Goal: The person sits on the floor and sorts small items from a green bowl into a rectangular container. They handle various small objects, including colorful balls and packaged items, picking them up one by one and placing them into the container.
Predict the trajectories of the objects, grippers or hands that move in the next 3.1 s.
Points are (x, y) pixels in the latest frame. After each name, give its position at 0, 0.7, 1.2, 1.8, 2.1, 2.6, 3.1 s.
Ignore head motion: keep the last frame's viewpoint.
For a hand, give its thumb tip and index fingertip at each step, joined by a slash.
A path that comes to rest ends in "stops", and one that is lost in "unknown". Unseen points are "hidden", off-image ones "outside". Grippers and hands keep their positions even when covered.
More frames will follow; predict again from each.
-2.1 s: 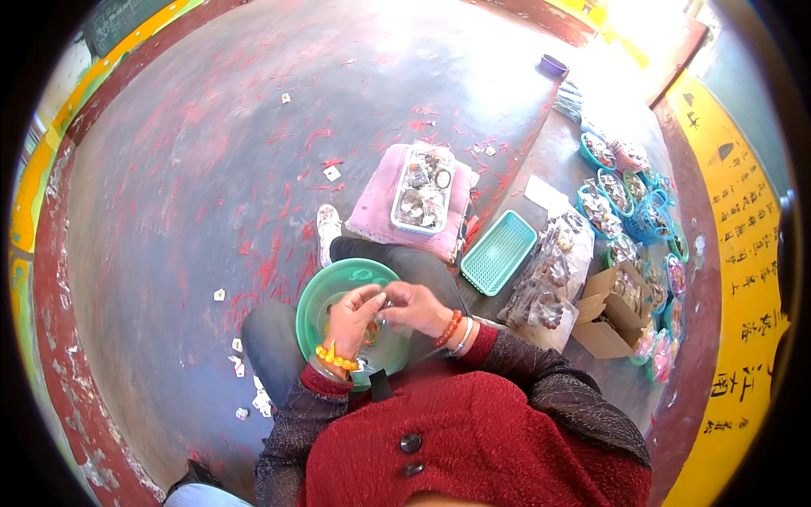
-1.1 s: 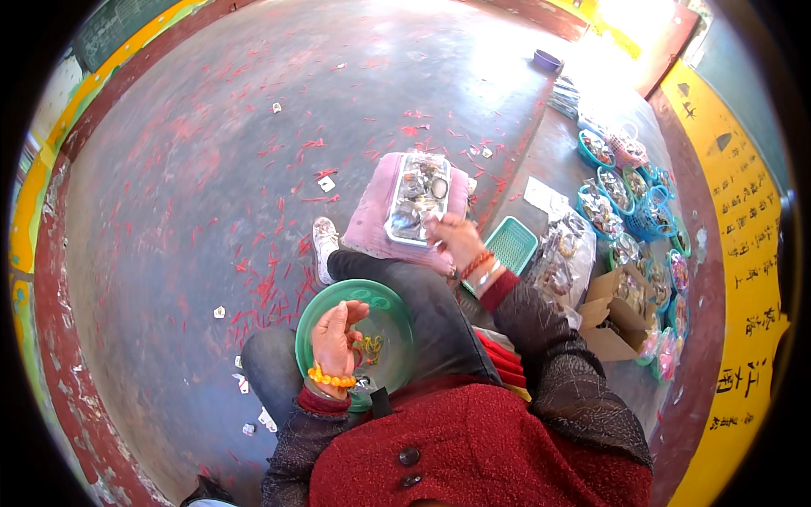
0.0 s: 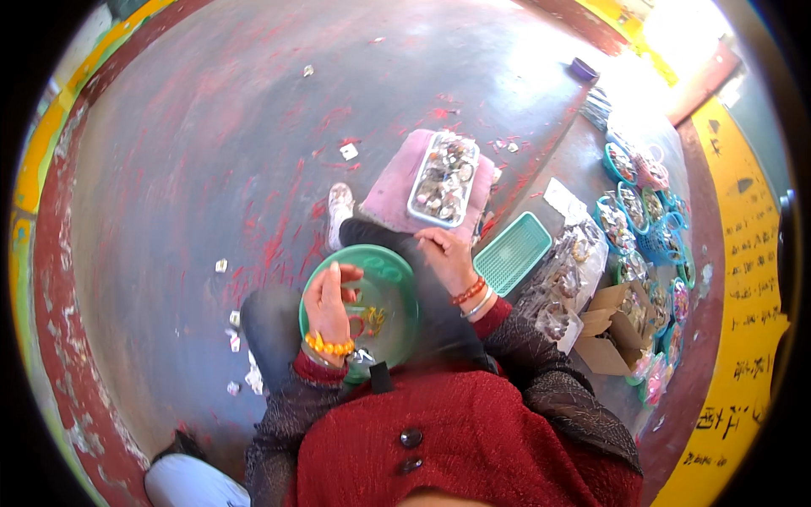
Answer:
small clear packet of multicolored hair ties: (373, 318) (371, 317) (395, 303) (387, 280) (388, 280) (389, 288) (387, 279)
left hand: (332, 265)/(353, 269) (299, 260)/(323, 261) (322, 264)/(341, 265) (366, 272)/(383, 272) stops
right hand: (425, 243)/(420, 238) (376, 322)/(373, 297) (408, 297)/(410, 296) (406, 282)/(406, 278) (410, 275)/(406, 277) (416, 280)/(409, 273) (412, 275)/(414, 267)

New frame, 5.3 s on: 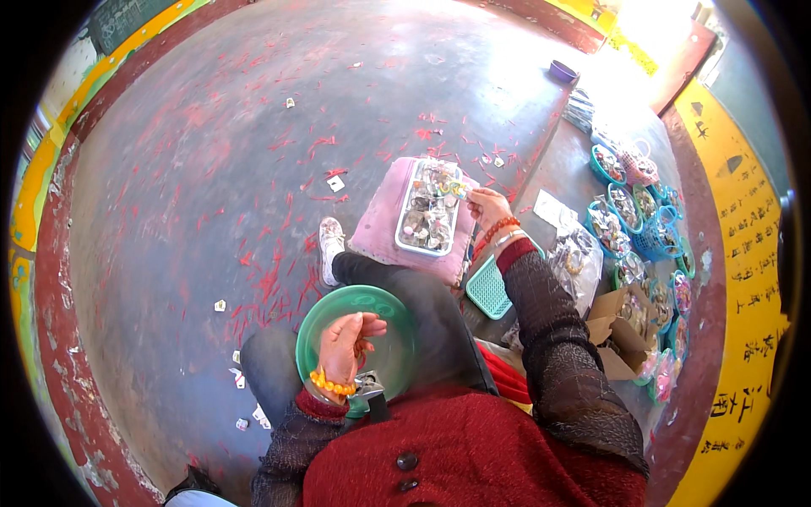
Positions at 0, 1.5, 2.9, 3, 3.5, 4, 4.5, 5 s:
small clear packet with amber-beaded dark hair tie: (367, 383) (367, 383) (380, 330) (376, 328) (382, 322) (389, 307) (446, 192) (446, 193)
left hand: (355, 317)/(373, 317) (284, 309)/(297, 300) (359, 318)/(370, 316) (352, 314)/(362, 311) (353, 315)/(364, 312) (352, 317)/(363, 309) (360, 321)/(373, 319) (362, 323)/(376, 321)
right hand: (468, 192)/(467, 192) (405, 316)/(400, 312) (396, 320)/(389, 324) (396, 322)/(391, 324) (400, 319)/(401, 325) (414, 296)/(412, 299) (459, 192)/(456, 192) (460, 190)/(459, 194)

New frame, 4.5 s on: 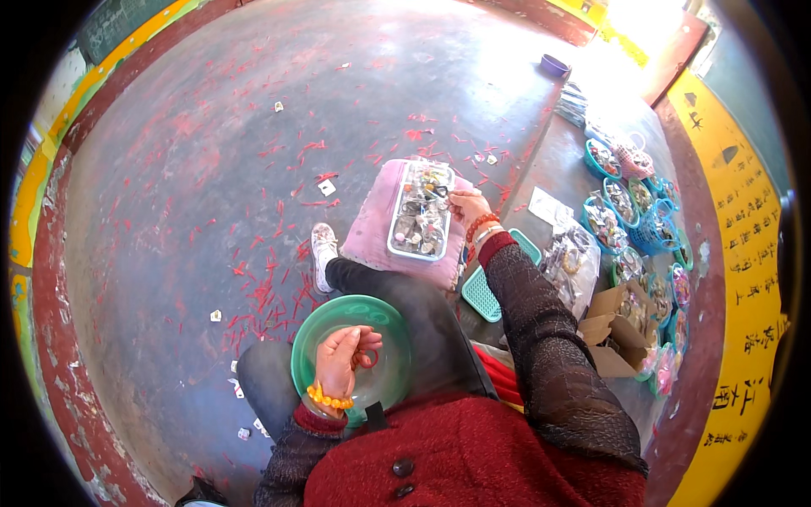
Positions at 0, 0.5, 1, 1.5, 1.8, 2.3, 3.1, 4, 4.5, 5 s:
small clear packet with red hair tie: (367, 359) (367, 359) (367, 359) (367, 359) (368, 356) (376, 355) (391, 337) (392, 324) (417, 252) (425, 221)
left hand: (354, 332)/(368, 329) (357, 334)/(371, 332) (356, 332)/(369, 330) (288, 329)/(305, 319) (296, 326)/(313, 318) (336, 329)/(344, 321) (368, 336)/(377, 338) (371, 342)/(377, 346) (371, 339)/(379, 339) (377, 343)/(385, 344)
right hand: (451, 194)/(448, 194) (452, 191)/(451, 196) (452, 190)/(449, 194) (388, 339)/(382, 330) (372, 360)/(370, 335) (385, 356)/(385, 348) (408, 324)/(406, 329) (414, 328)/(410, 330) (436, 257)/(434, 258) (441, 218)/(440, 220)

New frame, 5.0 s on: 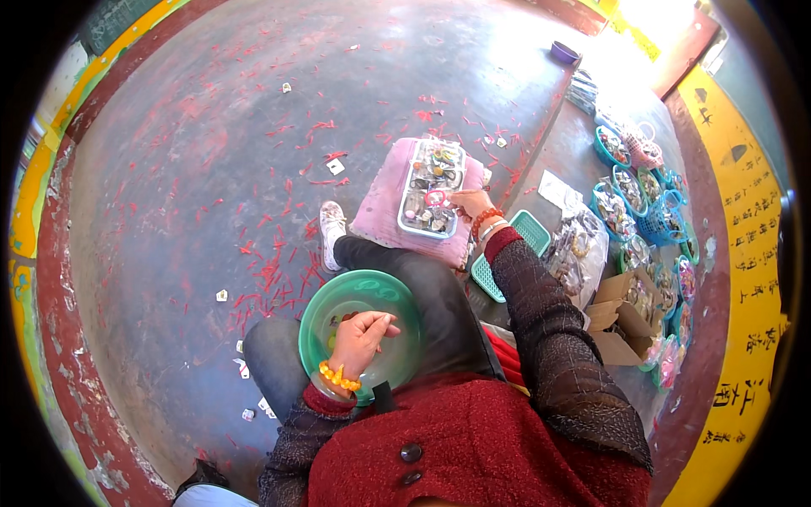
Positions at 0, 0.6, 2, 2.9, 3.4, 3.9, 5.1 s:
white rectangular basket of packets: (432, 189) (432, 189) (572, 220) (650, 401) (630, 410) stops
green plastic bowl with fruit print: (361, 335) (361, 335) (334, 327) (313, 319) (272, 285) (287, 278) (273, 271)
left hand: (386, 319)/(394, 320) (386, 317)/(394, 319) (294, 301)/(292, 292) (273, 293)/(274, 288) (250, 285)/(251, 275) (260, 280)/(259, 276) (249, 284)/(243, 276)
right hand: (452, 196)/(450, 198) (464, 211)/(462, 212) (575, 235)/(569, 236) (641, 415)/(640, 410) (616, 422)/(613, 419) (609, 427)/(608, 427) (629, 356)/(625, 355)

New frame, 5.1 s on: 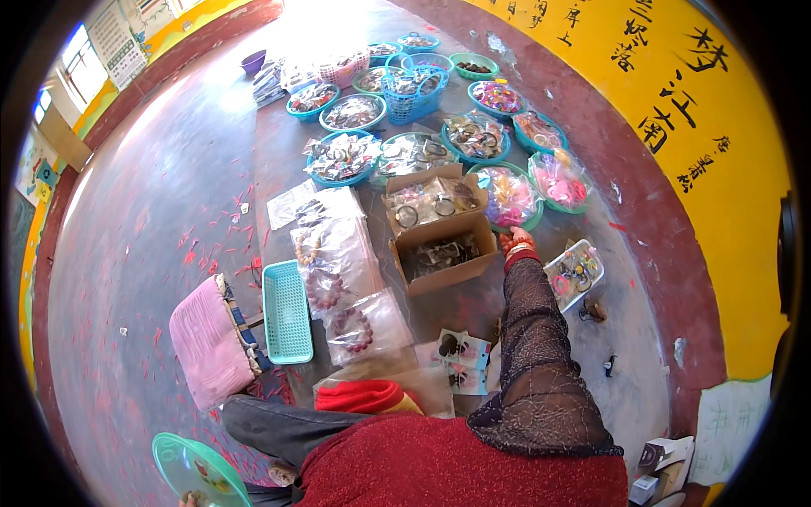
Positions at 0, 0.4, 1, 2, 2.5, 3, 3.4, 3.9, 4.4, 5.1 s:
green plastic bowl with fruit print: (200, 473) (205, 465) (235, 472) (234, 476) (239, 472) (259, 469) (262, 474) (258, 467) (227, 482) hidden
green bowl of colorful packets: (506, 196) (516, 212) (518, 221) (517, 222) (541, 184) (256, 238) (201, 341) (198, 354) stops
left hand: (190, 495)/(189, 491) (193, 488)/(187, 480) (201, 484)/(201, 480) (207, 494)/(205, 491) (206, 487)/(203, 483) (231, 491)/(222, 487) (243, 500)/(236, 501) (242, 492)/(230, 492) (220, 504)/(212, 502) unknown
right hand: (514, 224)/(508, 229) (524, 240)/(519, 245) (524, 243)/(522, 247) (519, 245)/(514, 246) (557, 211)/(550, 211) (327, 237)/(324, 229) (235, 334)/(236, 331) (233, 391)/(228, 387) (244, 450)/(236, 452) (119, 478)/(110, 455)

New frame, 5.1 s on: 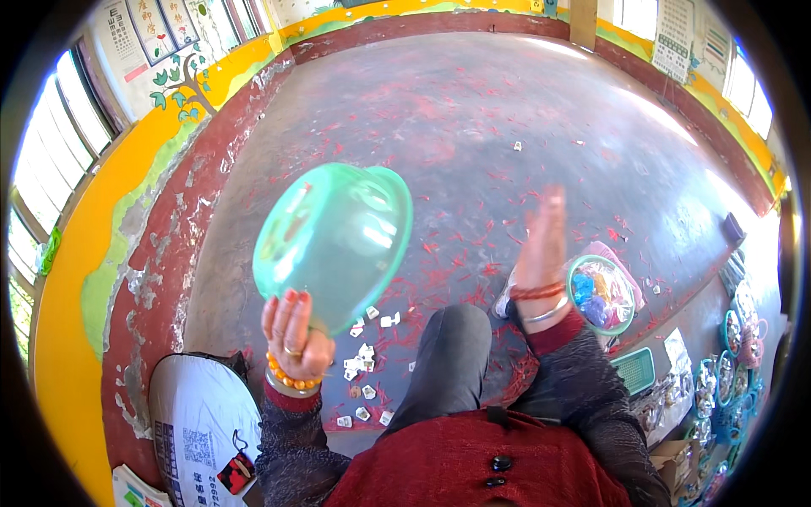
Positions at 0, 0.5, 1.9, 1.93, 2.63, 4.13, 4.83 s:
green plastic bowl with fruit print: (333, 243) (372, 265) (522, 363) stops
left hand: (310, 317)/(312, 330) (319, 321)/(323, 319) (462, 378)/(457, 343) (461, 379)/(457, 343) (457, 380)/(458, 352) (511, 352)/(516, 342) (522, 353)/(526, 336)
right hand: (554, 210)/(549, 189) (488, 262)/(494, 213) (555, 383)/(568, 360) (555, 383)/(567, 360) (544, 385)/(561, 359) (593, 323)/(605, 302) (608, 332)/(593, 312)

